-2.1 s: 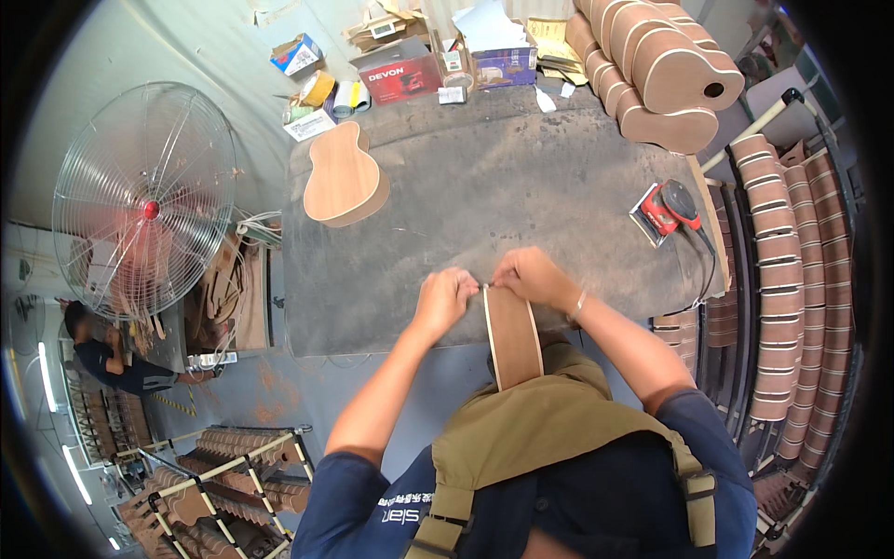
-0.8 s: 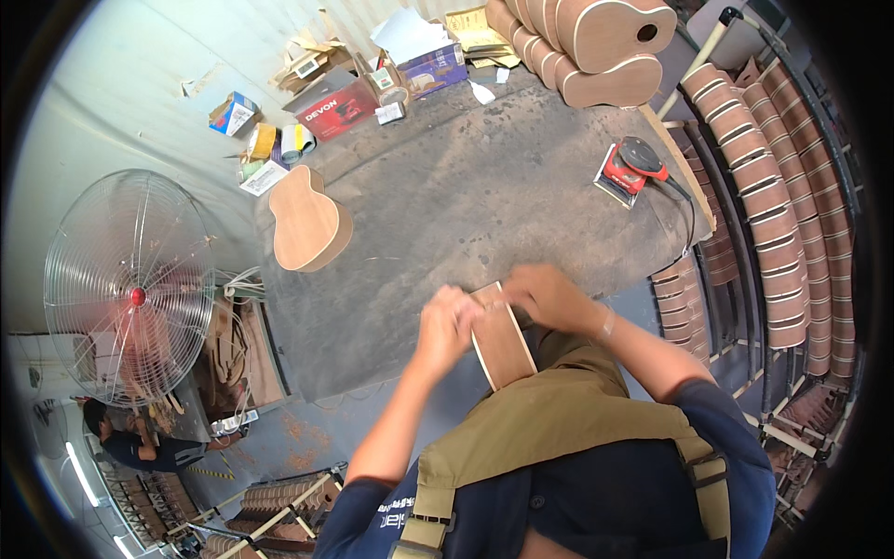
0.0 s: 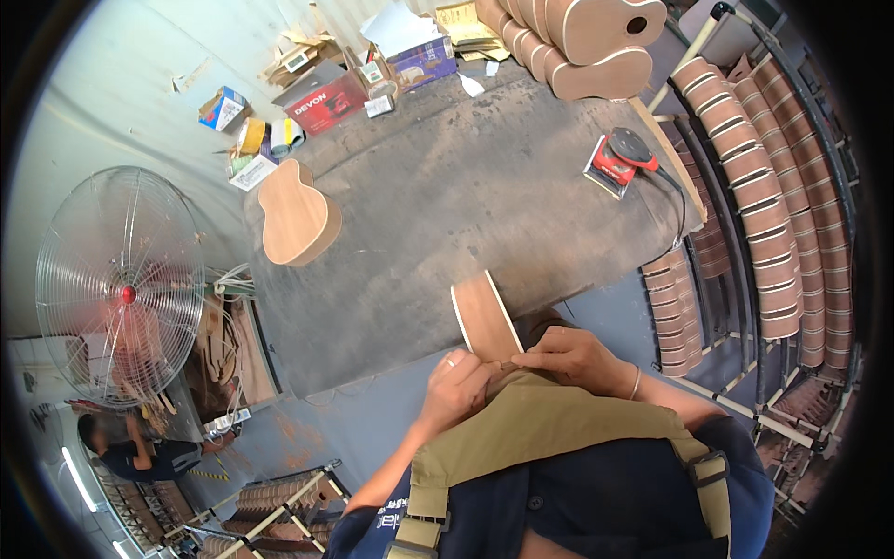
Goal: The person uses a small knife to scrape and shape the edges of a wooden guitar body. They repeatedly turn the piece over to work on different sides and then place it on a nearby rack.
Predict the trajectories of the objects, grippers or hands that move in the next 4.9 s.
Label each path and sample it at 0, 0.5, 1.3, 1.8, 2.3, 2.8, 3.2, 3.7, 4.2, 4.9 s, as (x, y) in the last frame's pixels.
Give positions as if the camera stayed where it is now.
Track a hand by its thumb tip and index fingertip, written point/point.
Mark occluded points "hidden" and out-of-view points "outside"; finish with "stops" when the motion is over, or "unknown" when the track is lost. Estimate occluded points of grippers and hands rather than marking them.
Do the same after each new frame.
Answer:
wooden guitar body with white binding: (485, 320) (496, 326) (485, 304) (481, 307) (482, 299) (476, 308) (477, 298) stops
small metal scraper knife: (501, 363) (520, 282) (438, 264) (436, 267) (481, 337) (470, 288) (488, 302) (481, 290) (510, 350) (513, 350)
left hand: (493, 379)/(495, 363) (503, 335)/(473, 293) (429, 274)/(427, 261) (428, 284)/(434, 277) (460, 357)/(470, 343) (458, 301)/(455, 299) (469, 319)/(474, 307) (463, 306)/(467, 299) (488, 356)/(490, 347) (495, 358)/(492, 345)
right hand: (539, 355)/(517, 358) (542, 296)/(534, 282) (458, 257)/(451, 258) (473, 268)/(453, 266) (512, 338)/(491, 336) (501, 283)/(492, 280) (521, 298)/(500, 296) (514, 283)/(495, 284) (533, 338)/(521, 335) (537, 342)/(529, 340)

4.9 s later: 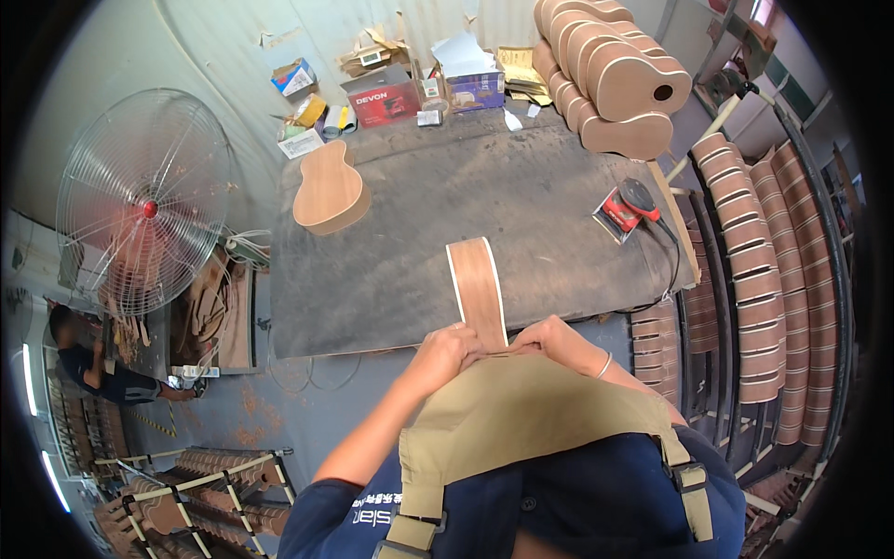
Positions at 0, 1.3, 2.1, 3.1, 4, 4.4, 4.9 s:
wooden guitar body with white binding: (476, 295) (488, 328) (485, 303) (479, 297) (490, 299) (482, 294) (483, 292)
small metal scraper knife: (497, 351) (522, 292) (457, 258) (467, 308) (489, 241) (487, 298) (492, 307)
left hand: (479, 353)/(480, 339) (498, 365)/(470, 324) (444, 263)/(442, 253) (445, 313)/(453, 307) (470, 250)/(467, 251) (474, 305)/(475, 297) (473, 320)/(481, 311)
right hand: (521, 350)/(514, 346) (521, 312)/(523, 310) (472, 255)/(476, 254) (491, 311)/(477, 302) (505, 248)/(496, 241) (520, 300)/(498, 288) (521, 312)/(502, 301)

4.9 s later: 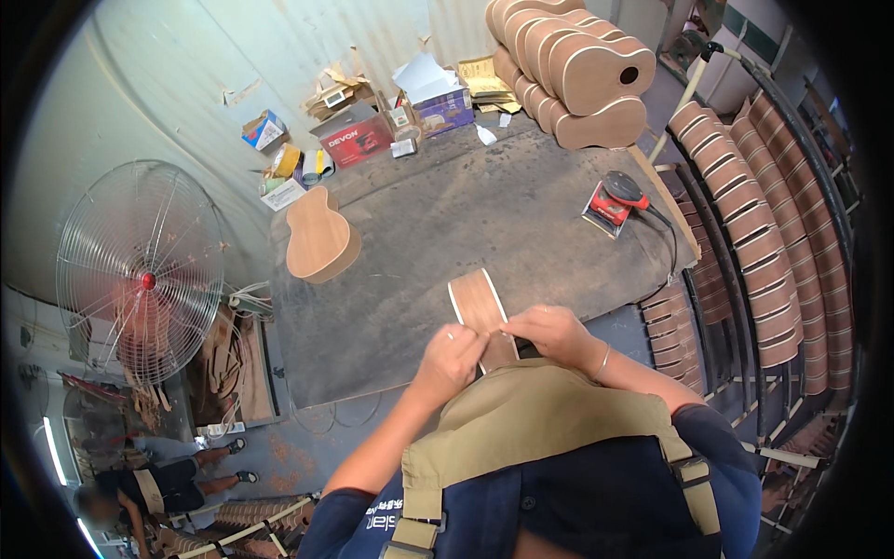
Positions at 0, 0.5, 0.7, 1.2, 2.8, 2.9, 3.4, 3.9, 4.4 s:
wooden guitar body with white binding: (483, 317) (483, 317) (483, 318) (490, 356) stops
small metal scraper knife: (494, 330) (503, 352) (509, 367) (557, 305) (474, 291) (471, 296) (468, 311) (470, 327) (478, 352)
left hand: (478, 346)/(484, 336) (487, 369)/(496, 354) (494, 379)/(493, 375) (464, 314)/(486, 297) (455, 303)/(444, 306) (449, 295)/(441, 297) (455, 323)/(452, 322) (454, 333)/(455, 332) (458, 361)/(465, 356)
right hand: (524, 329)/(503, 323) (530, 356)/(511, 346) (536, 376)/(516, 365) (573, 322)/(568, 311) (496, 290)/(495, 288) (491, 292)/(491, 290) (482, 312)/(481, 310) (485, 324)/(483, 323) (497, 354)/(492, 350)

